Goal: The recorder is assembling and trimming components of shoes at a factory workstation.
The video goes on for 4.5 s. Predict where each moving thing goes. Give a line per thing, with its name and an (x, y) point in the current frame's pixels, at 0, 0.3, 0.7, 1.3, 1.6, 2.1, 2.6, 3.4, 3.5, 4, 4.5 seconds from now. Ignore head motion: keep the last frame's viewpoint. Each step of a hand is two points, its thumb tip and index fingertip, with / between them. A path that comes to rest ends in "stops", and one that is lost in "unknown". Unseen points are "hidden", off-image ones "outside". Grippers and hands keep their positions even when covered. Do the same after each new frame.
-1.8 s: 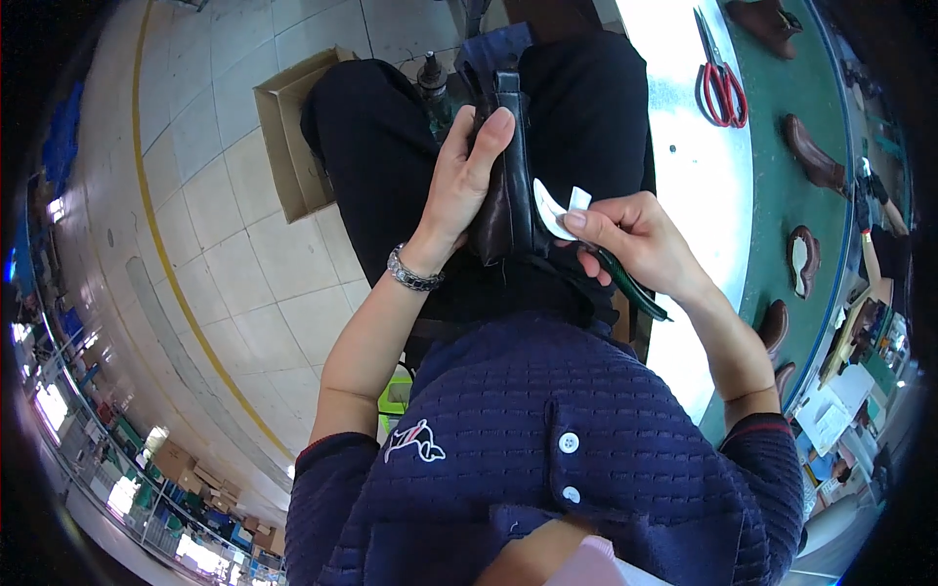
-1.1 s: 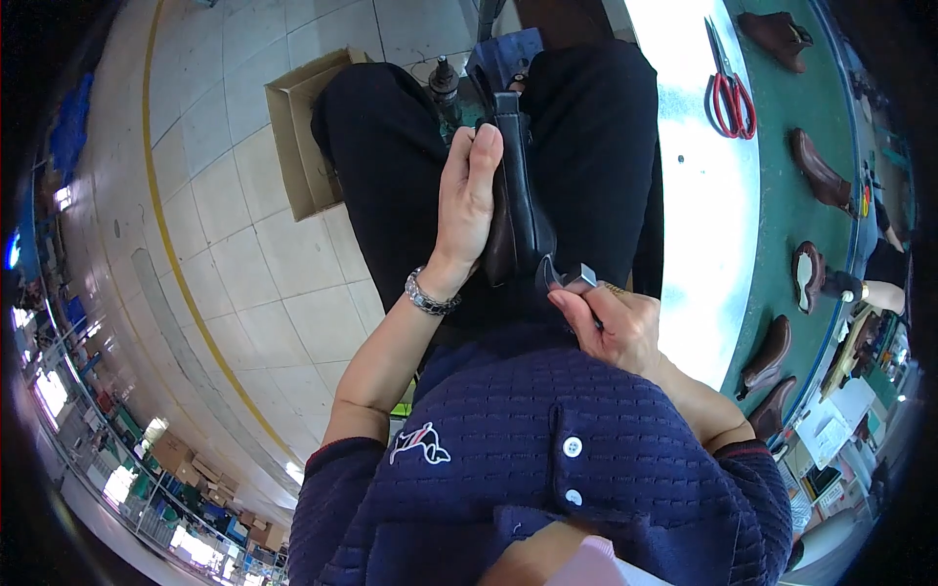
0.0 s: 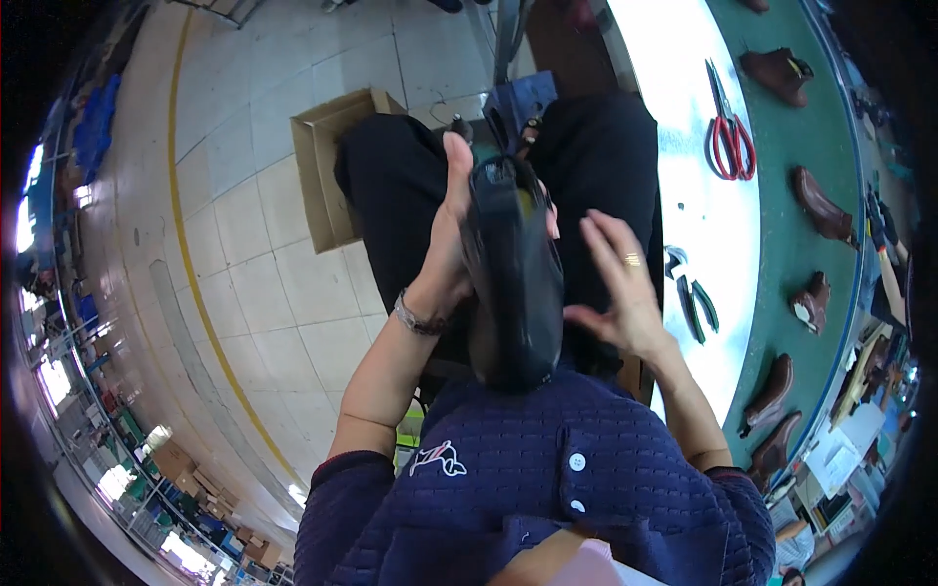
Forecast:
black leather boot: (513, 271) (502, 189) (464, 195) (462, 185) (468, 184) (476, 179) (472, 177) (464, 168) (448, 167) (461, 171) (554, 77)
green-handled lasting pliers: (686, 286) (686, 286) (686, 286) (686, 286) (686, 286) (686, 286) (686, 286) (686, 286) (686, 286) (688, 265) (710, 262)
red-handled scissors: (727, 130) (727, 130) (727, 130) (697, 137) (566, 229) (540, 228) (703, 196) (713, 167) stops
thin black tie band: hidden (480, 111) (444, 128) (450, 113) (456, 116) (462, 114) (439, 120) hidden hidden hidden hidden
left hand: (443, 152)/(544, 200) (435, 158)/(488, 141) (398, 178)/(456, 171) (413, 196)/(407, 232) (425, 201)/(414, 237) (447, 206)/(436, 210) (435, 120)/(427, 108) (477, 196)/(403, 161) (427, 188)/(410, 213) (418, 203)/(418, 232) (584, 80)/(587, 39)
right hand: (574, 304)/(585, 225) (519, 268)/(535, 190) (593, 201)/(583, 185) (703, 157)/(686, 158) (635, 277)/(557, 270) (550, 221)/(552, 289) (689, 200)/(692, 204) (705, 234)/(713, 219) (704, 246)/(716, 230) (682, 281)/(694, 257) (686, 279)/(682, 257)

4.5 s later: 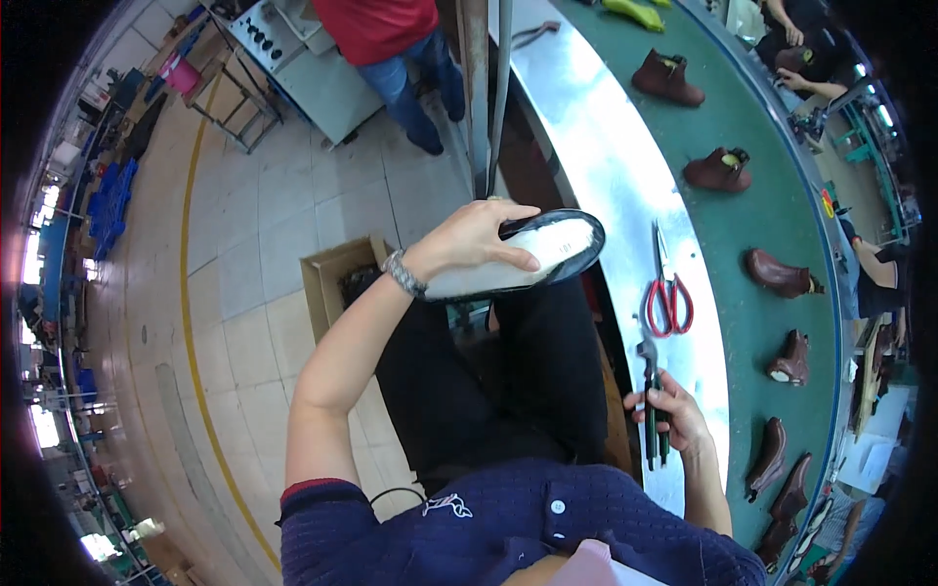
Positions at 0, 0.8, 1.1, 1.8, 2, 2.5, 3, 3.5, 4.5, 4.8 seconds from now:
black leather boot: (516, 256) (502, 241) (505, 243) (504, 239) (499, 241) (496, 238) (498, 236) (493, 230) (487, 220) (484, 214)
green-handled lasting pliers: (652, 384) (532, 223) (536, 240) (501, 172) (478, 171) (491, 177) (470, 204) (445, 241) (419, 195) (413, 199)
left hand: (540, 254)/(541, 210) (527, 272)/(497, 196) (525, 272)/(503, 207) (526, 255)/(514, 210) (526, 258)/(507, 212) (518, 247)/(505, 208) (528, 255)/(511, 219) (477, 224)/(462, 179) (477, 259)/(461, 214) (466, 276)/(439, 218)
right hand: (649, 392)/(647, 372) (573, 248)/(548, 210) (566, 272)/(558, 216) (567, 215)/(555, 158) (563, 206)/(546, 153) (565, 211)/(551, 162) (559, 228)/(530, 180) (541, 266)/(524, 231) (521, 230)/(492, 176) (506, 227)/(478, 172)

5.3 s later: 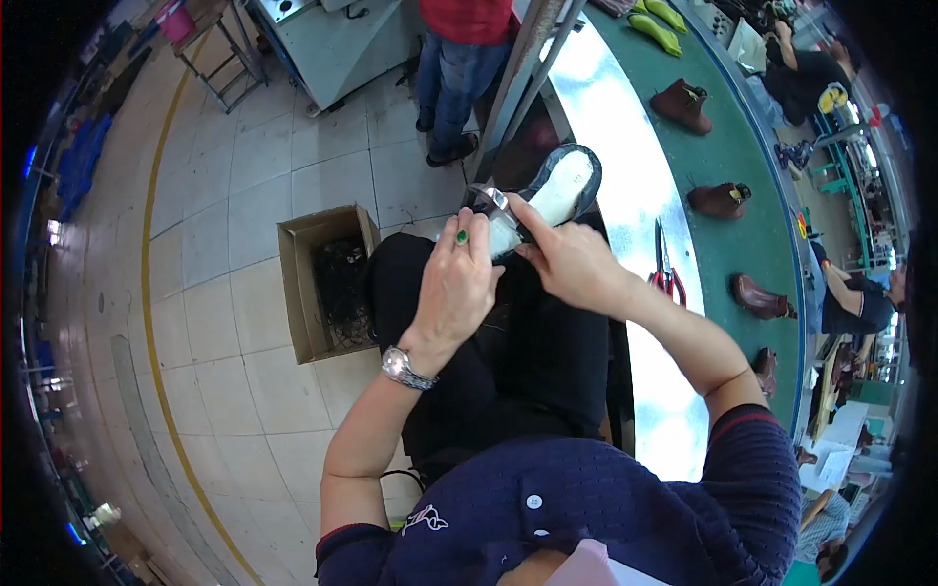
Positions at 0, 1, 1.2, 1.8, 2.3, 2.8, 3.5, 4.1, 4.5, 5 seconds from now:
black leather boot: (531, 208) (458, 318) (466, 309) (486, 310) (493, 316) (489, 315) (487, 303) (491, 310) (493, 300) (498, 308)
green-handled lasting pliers: (506, 211) (505, 348) (481, 345) (501, 317) (481, 259) (469, 297) (452, 356) (468, 393) (486, 344) (622, 309)
left hand: (493, 269)/(480, 213) (429, 337)/(425, 336) (441, 346)/(426, 310) (472, 289)/(458, 257) (489, 292)/(471, 257) (491, 331)/(482, 280) (508, 382)/(493, 325) (512, 393)/(512, 368) (511, 390)/(509, 343) (517, 360)/(479, 271)
right hand: (534, 244)/(519, 195) (548, 385)/(513, 333) (527, 363)/(495, 320) (563, 335)/(500, 303) (520, 281)/(476, 243) (512, 315)/(462, 274) (517, 352)/(442, 322) (531, 387)/(464, 363) (533, 361)/(477, 323) (618, 320)/(603, 309)

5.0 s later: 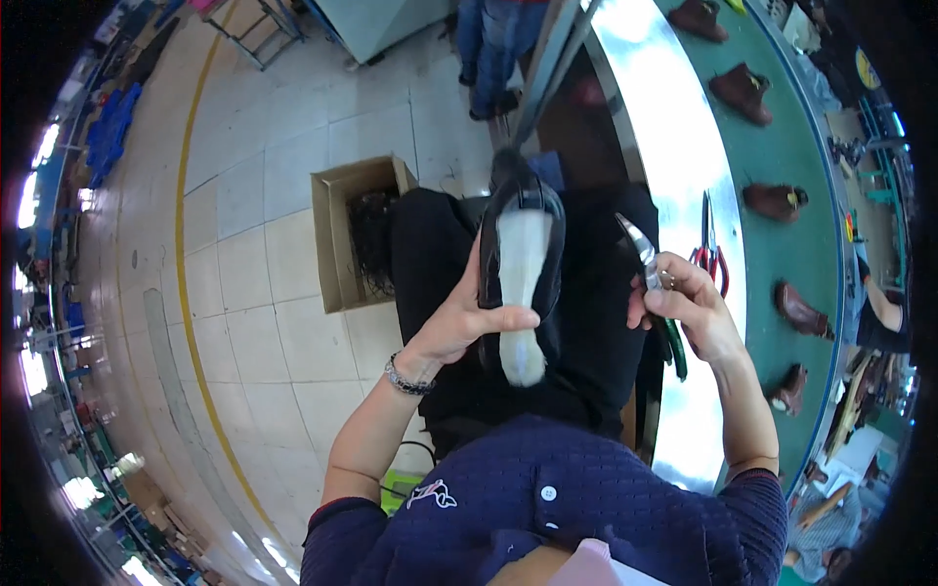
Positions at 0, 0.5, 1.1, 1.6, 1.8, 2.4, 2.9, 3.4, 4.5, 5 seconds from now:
black leather boot: (520, 267) (536, 316) (547, 340) (546, 328) (547, 327) (541, 306) (540, 364) (570, 374) (805, 257) (792, 254)
green-handled lasting pliers: (654, 281) (596, 374) (598, 378) (598, 363) (601, 352) (587, 379) (664, 366) (690, 361) stops
left hand: (534, 325)/(504, 226) (521, 381)/(514, 257) (559, 300)/(555, 299) (554, 283)/(555, 286) (555, 276)/(557, 283) (540, 253)/(540, 273) (501, 270)/(555, 285) (570, 262)/(605, 299) (644, 222)/(652, 232) (579, 246)/(593, 245)
right hand: (649, 294)/(633, 279) (588, 364)/(579, 362) (588, 392)/(598, 364) (582, 357)/(580, 357) (585, 358)/(597, 332) (570, 393)/(586, 365) (657, 375)/(666, 349) (658, 356)/(679, 319) (786, 237)/(802, 236) (786, 213)/(793, 220)

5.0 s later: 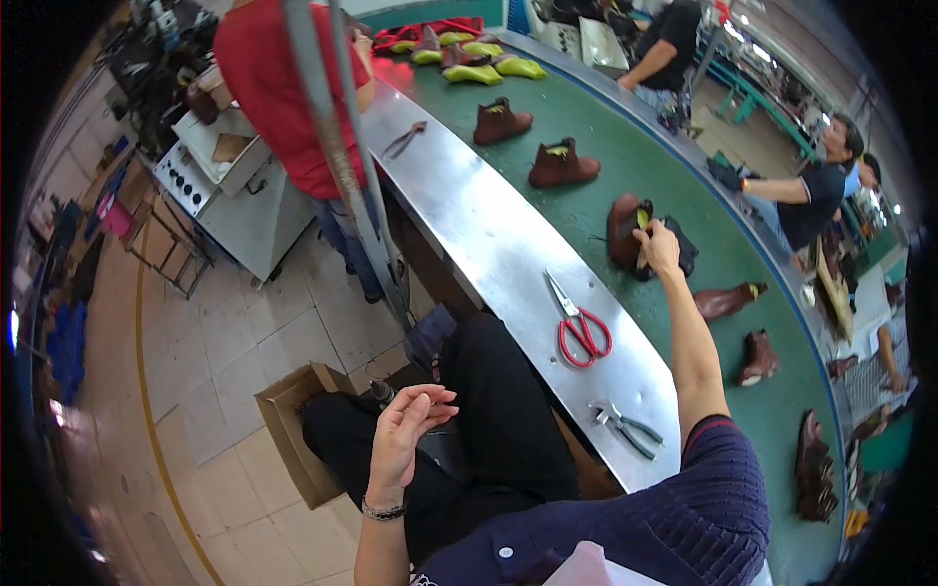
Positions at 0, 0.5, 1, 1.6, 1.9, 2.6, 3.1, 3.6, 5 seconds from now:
green-handled lasting pliers: (620, 423) (620, 423) (620, 423) (620, 423) (620, 423) (620, 423) (620, 423) (620, 423) (394, 366)
red-handled scissors: (576, 322) (576, 322) (576, 322) (576, 322) (576, 322) (576, 322) (576, 322) (589, 310) (517, 300)
brown leather boot: (627, 231) (525, 379) (414, 424) (472, 442) (482, 437) (412, 421) (406, 423) (399, 421) (400, 411)
thin black tie band: hidden hidden hidden hidden hidden (403, 413) (382, 391) (375, 392) (386, 395)
left hand: (421, 398)/(437, 390) (502, 433)/(480, 331) (445, 472)/(383, 405) (472, 460)/(419, 399) (496, 437)/(437, 395) (365, 388)/(401, 377) (354, 404)/(395, 389) (368, 427)/(372, 423) (356, 367)/(360, 349)
right hand: (635, 231)/(647, 230) (548, 278)/(559, 287) (410, 361)/(396, 361) (492, 453)/(483, 431) (507, 449)/(498, 427) (393, 388)/(383, 352) (534, 318)/(545, 290) (586, 325)/(596, 306) (390, 390)/(384, 347)

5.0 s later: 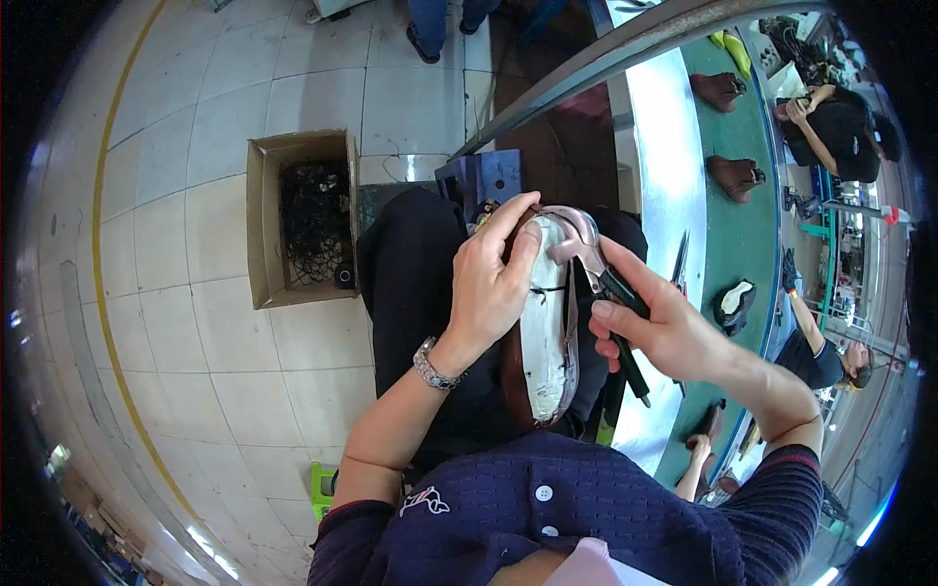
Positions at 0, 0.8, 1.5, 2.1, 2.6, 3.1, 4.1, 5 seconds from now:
green-handled lasting pliers: (601, 278) (621, 245) (615, 212) (649, 203) (667, 234) (667, 234) (667, 234) (664, 213)
red-handled scissors: (679, 278) (679, 278) (679, 278) (679, 278) (665, 281) (656, 353) (669, 340) (671, 332)
brown leather boot: (542, 315) (538, 316) (538, 314) (528, 316) (519, 315) (533, 314) (532, 323) (501, 298)
thin black tie band: (545, 290) (538, 287) (533, 282) (517, 270) (501, 268) (528, 266) hidden hidden
left hand: (530, 231)/(532, 203) (530, 223)/(526, 197) (524, 225)/(523, 187) (536, 198)/(534, 181) (537, 202)/(537, 193) (508, 281)/(469, 215) (509, 275)/(510, 269) (484, 310)/(450, 330)
right hand: (596, 314)/(587, 238) (641, 295)/(627, 207) (593, 266)/(609, 177) (634, 245)/(656, 189) (668, 274)/(683, 268) (675, 410)/(628, 358) (662, 351)/(672, 345) (640, 208)/(663, 204)

